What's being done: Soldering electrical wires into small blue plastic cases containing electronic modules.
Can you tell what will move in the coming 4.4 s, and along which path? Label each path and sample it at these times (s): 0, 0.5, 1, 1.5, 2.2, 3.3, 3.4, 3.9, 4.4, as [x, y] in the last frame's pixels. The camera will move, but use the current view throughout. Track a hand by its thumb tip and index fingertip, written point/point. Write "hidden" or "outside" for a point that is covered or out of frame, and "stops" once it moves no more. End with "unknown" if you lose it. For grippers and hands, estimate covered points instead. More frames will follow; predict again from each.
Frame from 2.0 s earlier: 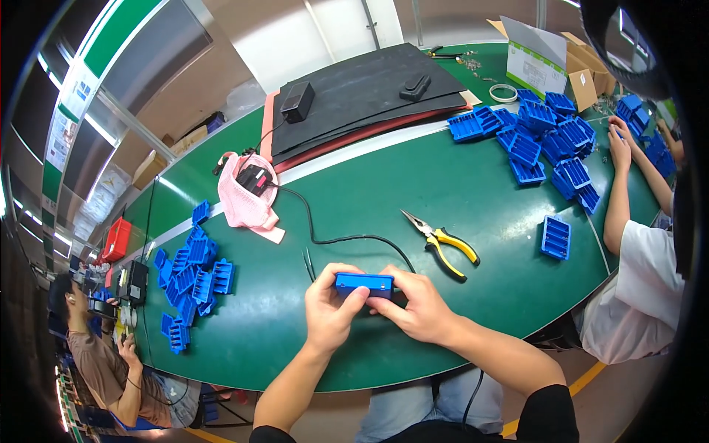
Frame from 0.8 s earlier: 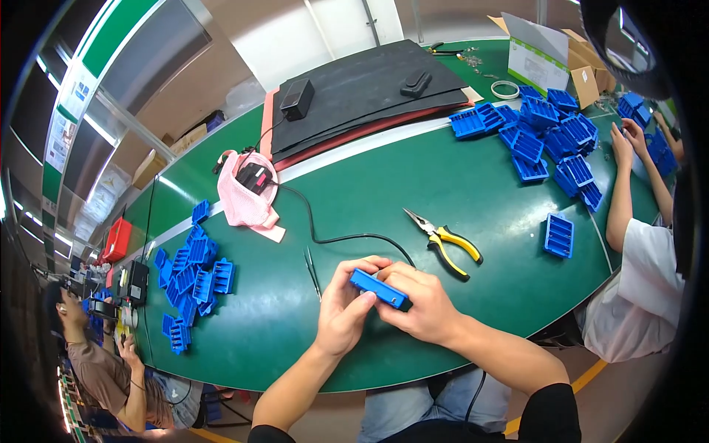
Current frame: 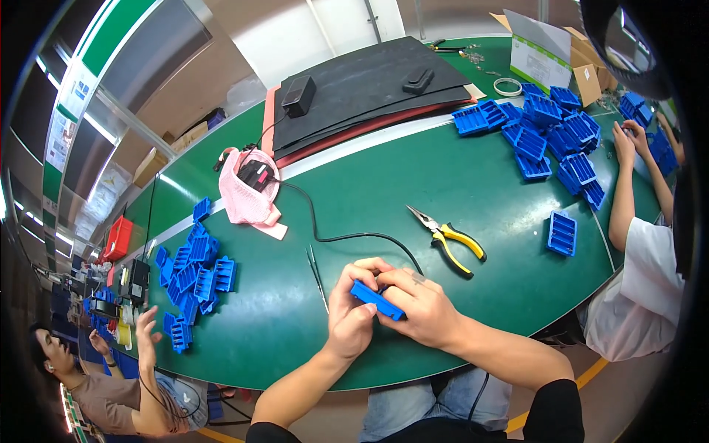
blue plastic battery case: [378, 301] [383, 286] [383, 288] [382, 304] [381, 294] [400, 270] [401, 271] [374, 262] [169, 283]
left hand: [375, 307]/[374, 283] [360, 286]/[377, 269] [362, 285]/[375, 276] [358, 303]/[376, 291] [377, 302]/[377, 278] [400, 307]/[374, 240] [399, 306]/[378, 242] [377, 292]/[352, 241] [184, 295]/[174, 266]
right hand: [378, 314]/[387, 300] [380, 305]/[381, 289] [380, 306]/[380, 291] [382, 315]/[392, 302] [382, 308]/[391, 294] [400, 264]/[405, 242] [403, 260]/[403, 243] [412, 259]/[408, 223] [398, 263]/[400, 260]

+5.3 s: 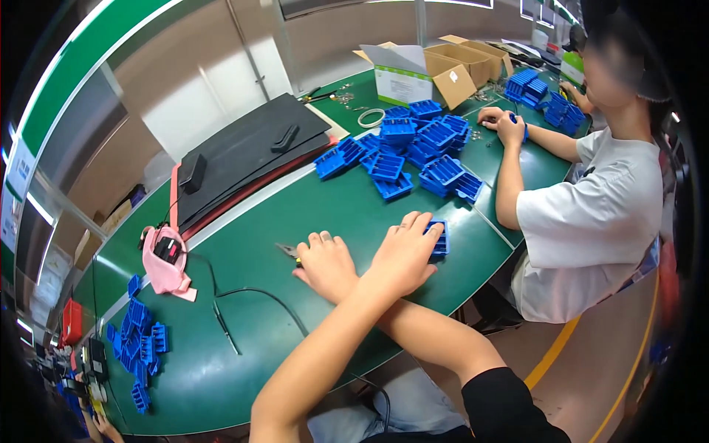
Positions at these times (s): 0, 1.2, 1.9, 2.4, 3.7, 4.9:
blue plastic battery case: [433, 239] [218, 305] [245, 311] [215, 311] [220, 308] [226, 310]
yellow and black needle-nose pliers: [305, 260] [275, 307] [279, 290] [273, 317] [278, 320] [277, 326]
left hand: [428, 266]/[438, 230] [234, 304]/[223, 288] [257, 321]/[240, 295] [234, 308]/[216, 293] [230, 313]/[228, 294] [241, 309]/[229, 289]
right hand: [300, 271]/[310, 256] [286, 318]/[280, 318] [287, 302]/[285, 314] [286, 329]/[289, 335] [290, 332]/[303, 338] [291, 337]/[299, 344]

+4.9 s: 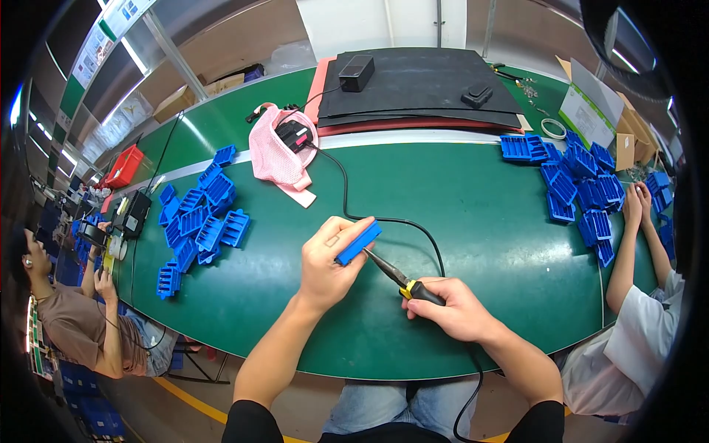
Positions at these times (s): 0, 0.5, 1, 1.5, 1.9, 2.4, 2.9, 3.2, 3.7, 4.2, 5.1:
blue plastic battery case: [357, 243] [353, 242] [352, 238] [360, 240] [359, 241] [365, 233] [353, 234] [371, 253] [395, 279] [400, 274] [406, 285]
yellow and black needle-nose pliers: [409, 288] [406, 290] [409, 289] [400, 296] [402, 297] [413, 301] [470, 233] [470, 236] stops
left hand: [368, 247]/[373, 220] [365, 244]/[370, 218] [360, 243]/[368, 219] [375, 244]/[372, 214] [375, 244]/[373, 215] [362, 252]/[386, 230] [369, 241]/[364, 219] [384, 255]/[380, 232] [409, 279]/[409, 271] [409, 285]/[410, 254] [414, 288]/[424, 266]
right hand: [412, 305]/[412, 314] [405, 308]/[411, 318] [410, 308]/[410, 317] [403, 314]/[400, 318] [404, 315]/[406, 321] [413, 318]/[421, 330] [467, 251]/[478, 247] [463, 249]/[478, 233] [402, 296]/[419, 284] [410, 289]/[422, 280] [426, 279]/[411, 275]

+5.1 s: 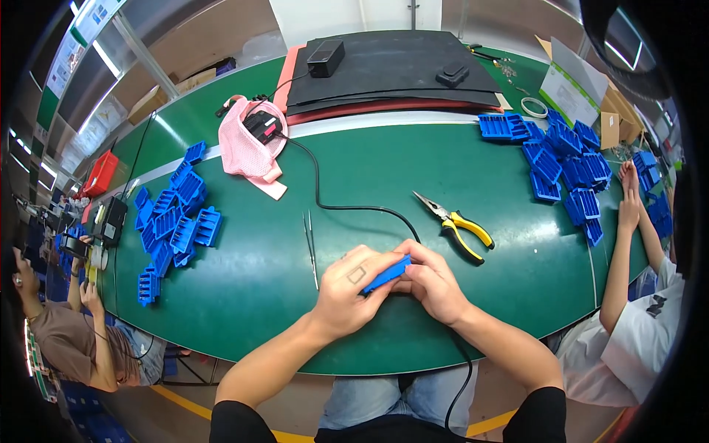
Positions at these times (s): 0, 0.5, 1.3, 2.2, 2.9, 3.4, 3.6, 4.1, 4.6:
blue plastic battery case: [385, 276] [380, 270] [383, 266] [380, 265] [382, 278] [394, 263] [393, 263] [393, 264] [389, 269]
left hand: [394, 278]/[403, 254] [392, 278]/[393, 250] [388, 276]/[379, 245] [382, 267]/[380, 257] [378, 285]/[377, 271] [374, 267]/[380, 244] [371, 262]/[381, 244] [371, 263]/[379, 248] [366, 270]/[376, 257]
right hand: [406, 267]/[391, 264] [401, 269]/[387, 262] [386, 293]/[392, 274] [381, 284]/[389, 274] [384, 293]/[391, 274] [395, 270]/[393, 263] [394, 271]/[394, 264] [392, 275]/[394, 267] [385, 287]/[391, 270]

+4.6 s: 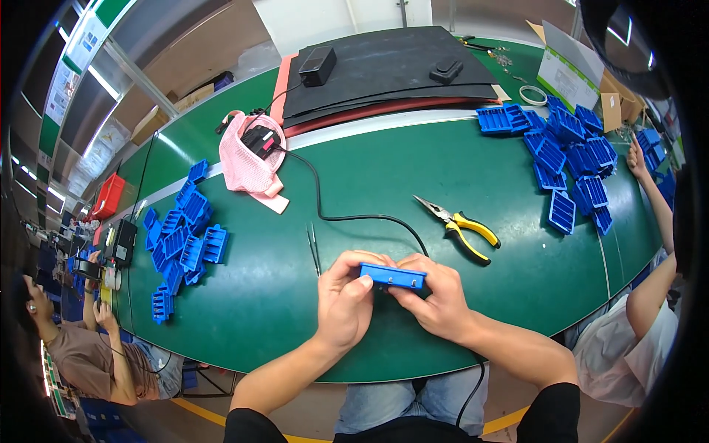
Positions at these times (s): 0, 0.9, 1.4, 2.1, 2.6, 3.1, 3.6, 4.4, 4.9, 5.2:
blue plastic battery case: [392, 277] [401, 253] [403, 268] [396, 298] [403, 264] [404, 277] [394, 264] [393, 261] [392, 266] [391, 269]
left hand: [369, 280]/[378, 266] [390, 281]/[381, 252] [384, 279]/[386, 248] [376, 305]/[382, 294] [386, 284]/[387, 257] [379, 295]/[385, 272] [385, 277]/[386, 254] [387, 275]/[386, 245] [382, 273]/[388, 245] [379, 272]/[386, 255]
right hand: [390, 294]/[394, 277] [407, 264]/[401, 244] [392, 288]/[402, 267] [396, 305]/[395, 291] [403, 279]/[402, 261] [407, 291]/[401, 277] [408, 267]/[398, 244] [403, 269]/[399, 257] [390, 280]/[390, 272] [388, 282]/[392, 274]

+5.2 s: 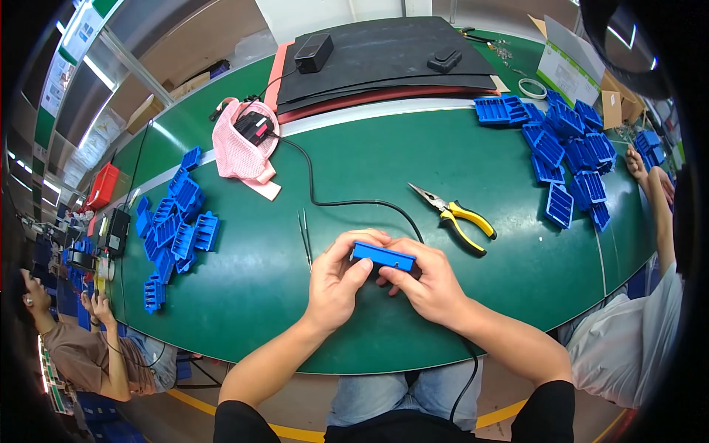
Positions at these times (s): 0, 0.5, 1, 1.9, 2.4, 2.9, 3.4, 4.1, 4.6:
blue plastic battery case: [383, 258] [378, 266] [381, 264] [384, 262] [402, 254] [410, 261] [192, 239] hidden hidden
yellow and black needle-nose pliers: [452, 214] [452, 214] [452, 214] [452, 214] [452, 214] [452, 214] [447, 211] [434, 210] [420, 211]
left hand: [371, 261]/[379, 244] [365, 269]/[375, 256] [373, 270]/[377, 250] [385, 272]/[384, 238] [388, 286]/[387, 222] [396, 288]/[396, 232] [199, 262]/[177, 228] [408, 222]/[430, 189] [529, 224]/[543, 205]
right hand: [380, 272]/[384, 263] [376, 279]/[381, 262] [379, 279]/[384, 263] [383, 271]/[390, 259] [407, 238]/[404, 244] [416, 240]/[412, 245] [445, 221]/[462, 212] [424, 224]/[435, 205] [416, 225]/[428, 215]

